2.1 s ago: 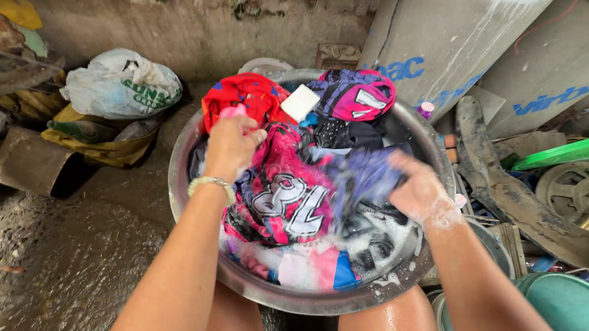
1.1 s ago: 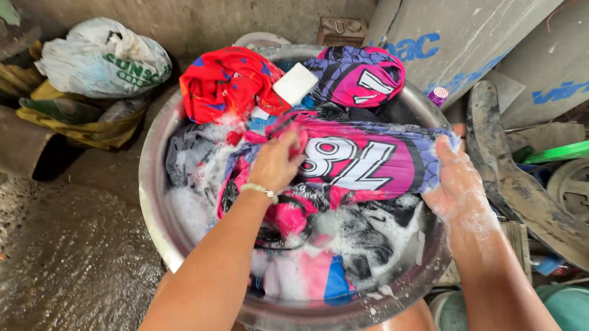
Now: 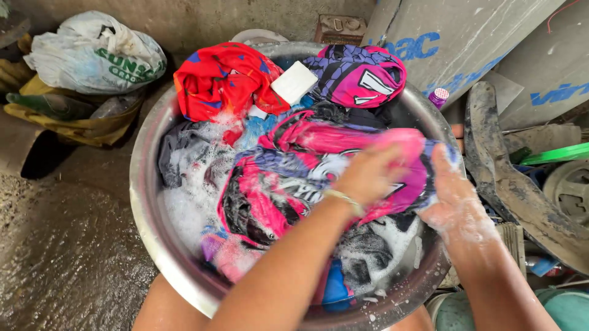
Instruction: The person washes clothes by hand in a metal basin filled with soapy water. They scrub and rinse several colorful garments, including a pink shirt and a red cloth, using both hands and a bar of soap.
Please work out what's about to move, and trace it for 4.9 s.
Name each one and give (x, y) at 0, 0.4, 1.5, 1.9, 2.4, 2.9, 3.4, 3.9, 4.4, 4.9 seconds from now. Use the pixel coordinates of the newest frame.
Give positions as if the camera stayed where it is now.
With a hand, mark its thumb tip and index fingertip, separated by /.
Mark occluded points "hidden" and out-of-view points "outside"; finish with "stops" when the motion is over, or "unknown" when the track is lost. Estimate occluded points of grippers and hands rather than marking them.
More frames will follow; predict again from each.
pink and purple number 18 jersey: (318, 175) (346, 183) (345, 191) (341, 186) (307, 184) (344, 185) (338, 176) (329, 181) (334, 172) (312, 173)
pink scrub brush: (398, 147) (285, 140) (251, 108) (336, 147) (417, 169) (340, 137) (289, 126) (250, 137) (216, 94) (428, 159)
left hand: (397, 172)/(400, 155) (288, 163)/(284, 153) (291, 123)/(283, 112) (348, 165)/(354, 155) (428, 189)/(422, 173) (360, 162)/(350, 145) (290, 151)/(288, 142) (266, 164)/(269, 158) (252, 124)/(247, 115) (423, 184)/(427, 167)
right hand: (436, 146)/(413, 146) (450, 148)/(422, 145) (426, 153)/(412, 156) (439, 154)/(416, 153) (426, 156)/(410, 149) (443, 151)/(418, 150) (441, 151)/(414, 148) (488, 148)/(389, 145) (408, 169)/(381, 163) (410, 169)/(400, 154)

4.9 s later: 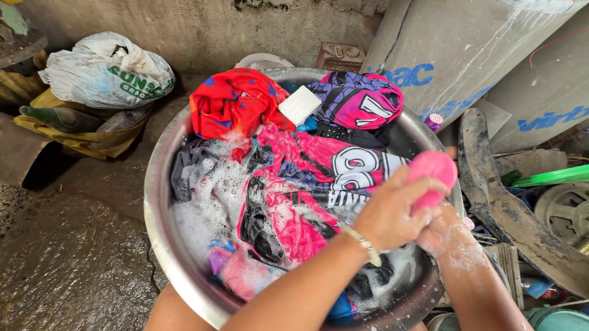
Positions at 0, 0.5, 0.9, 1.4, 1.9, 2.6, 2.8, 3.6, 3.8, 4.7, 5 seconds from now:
pink and purple number 18 jersey: (318, 188) (348, 195) (350, 190) (325, 188) (319, 190) (322, 194) (351, 187) (315, 193) (360, 194) (359, 181) (323, 187)
pink scrub brush: (430, 177) (336, 151) (326, 157) (413, 172) (396, 157) (428, 189) (318, 159) (426, 174) (356, 166) (310, 143) (410, 177)
left hand: (426, 200)/(429, 184) (355, 165)/(341, 172) (335, 179)/(341, 161) (419, 197)/(414, 183) (406, 181)/(398, 175) (435, 203)/(425, 194) (329, 178)/(333, 166) (435, 202)/(424, 190) (367, 182)/(374, 167) (318, 164)/(311, 158) (422, 199)/(414, 188)
right hand: (411, 187)/(401, 173) (426, 176)/(402, 174) (447, 170)/(412, 165) (439, 171)/(413, 167) (436, 172)/(410, 169) (432, 174)/(411, 165) (438, 171)/(408, 172) (417, 179)/(408, 172) (434, 174)/(414, 172) (440, 171)/(417, 169) (425, 177)/(410, 170)

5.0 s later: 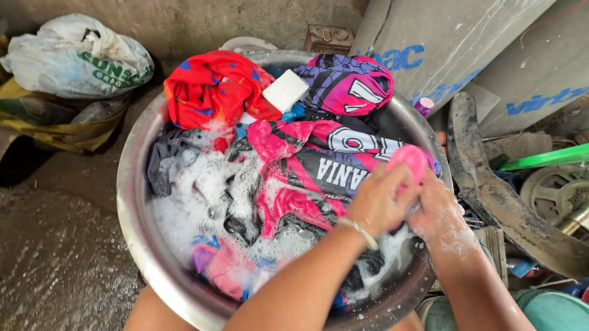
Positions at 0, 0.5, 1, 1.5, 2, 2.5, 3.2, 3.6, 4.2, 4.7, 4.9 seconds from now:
pink and purple number 18 jersey: (318, 177) (331, 178) (356, 177) (350, 179) (362, 190) (350, 181) (352, 190) (328, 182) (323, 176) (337, 191) (366, 205)
pink scrub brush: (408, 165) (375, 149) (313, 135) (312, 144) (357, 137) (308, 140) (300, 140) (406, 170) (376, 153) (471, 187) (378, 155)
left hand: (420, 187)/(411, 176) (384, 179)/(388, 164) (327, 155)/(319, 150) (324, 165)/(315, 161) (372, 165)/(365, 156) (317, 158)/(308, 151) (309, 157)/(301, 154) (409, 184)/(406, 171) (404, 188)/(394, 178) (468, 238)/(472, 217) (386, 184)/(406, 158)
right hand: (423, 165)/(407, 158) (433, 160)/(410, 155) (428, 160)/(406, 156) (404, 166)/(380, 175) (416, 168)/(398, 169) (446, 156)/(422, 156) (430, 165)/(419, 166) (421, 166)/(417, 165) (455, 155)/(391, 154) (426, 166)/(400, 182) (443, 155)/(417, 163)

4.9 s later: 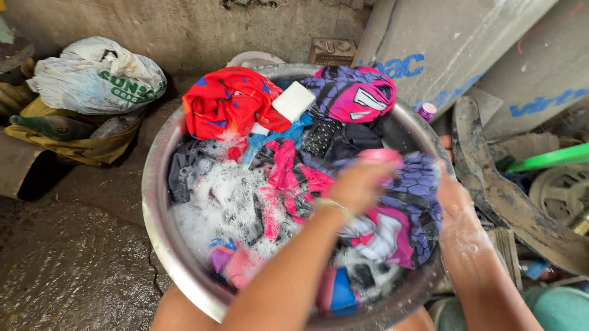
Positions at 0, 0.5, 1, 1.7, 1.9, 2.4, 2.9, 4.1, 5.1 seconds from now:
pink and purple number 18 jersey: (368, 210) (345, 206) (334, 203) (346, 215) (352, 211) (348, 204) (351, 205) (365, 196) (354, 202)
pink scrub brush: (378, 161) (276, 165) (283, 146) (376, 185) (299, 154) (208, 165) stops
left hand: (387, 189)/(405, 164) (293, 176)/(288, 159) (293, 154)/(289, 141) (387, 202)/(375, 188) (308, 171)/(302, 164) (311, 207)/(311, 173) (304, 200)/(306, 178) (293, 193)/(288, 188) (352, 168)/(336, 169)
right hand: (441, 159)/(416, 168) (394, 165)/(421, 151) (324, 162)/(327, 161) (413, 188)/(398, 190) (426, 188)/(407, 188) (320, 229)/(321, 202) (326, 227)/(318, 208) (327, 213)/(335, 218) (316, 207)/(313, 202)

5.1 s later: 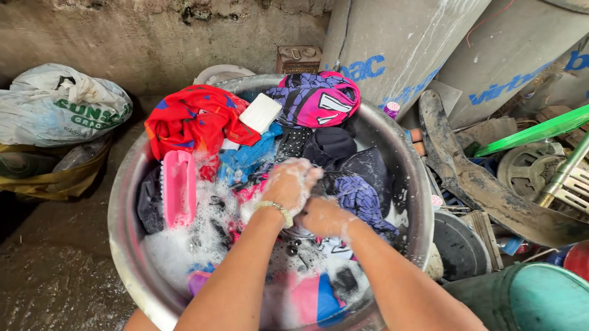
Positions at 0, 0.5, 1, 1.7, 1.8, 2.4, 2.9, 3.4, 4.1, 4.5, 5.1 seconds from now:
pink and purple number 18 jersey: (331, 202) (293, 194) (281, 200) (291, 186) (287, 192) (304, 208) (297, 204) (313, 197) (311, 192) (295, 199) (307, 200)
left hand: (324, 169)/(310, 172) (336, 171)/(329, 146) (315, 153)/(306, 151) (222, 106)/(232, 103) (239, 110)/(241, 109) (333, 132)/(331, 136) (299, 115)/(288, 141) (301, 144)/(289, 142) (300, 168)/(277, 139) (344, 146)/(333, 156) (305, 142)/(294, 144)
right hand: (296, 212)/(293, 207) (362, 112)/(337, 108) (309, 145)/(301, 146) (316, 200)/(324, 197) (322, 191)/(337, 189) (320, 147)/(317, 154) (314, 145)/(309, 164) (310, 132)/(315, 150) (339, 132)/(334, 130) (312, 151)/(300, 155) (322, 131)/(318, 151)

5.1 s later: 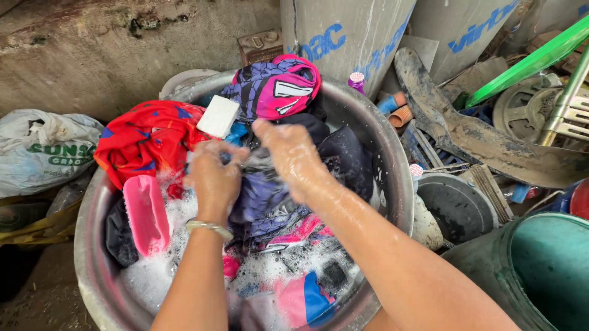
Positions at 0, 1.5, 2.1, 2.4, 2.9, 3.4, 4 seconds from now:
pink and purple number 18 jersey: (267, 202) (236, 208) (248, 190) (267, 166) (268, 200) (260, 164) (262, 162)
left hand: (250, 141)/(240, 146) (268, 124)/(260, 154) (203, 123)/(192, 144) (254, 154)/(230, 152) (248, 136)/(248, 141) (224, 137)/(207, 130) (228, 144)/(209, 122)
right hand: (266, 125)/(267, 148) (258, 143)/(251, 156) (228, 208)/(231, 202) (261, 111)/(251, 118) (252, 148)/(249, 166) (264, 123)/(253, 119) (273, 98)/(251, 106)

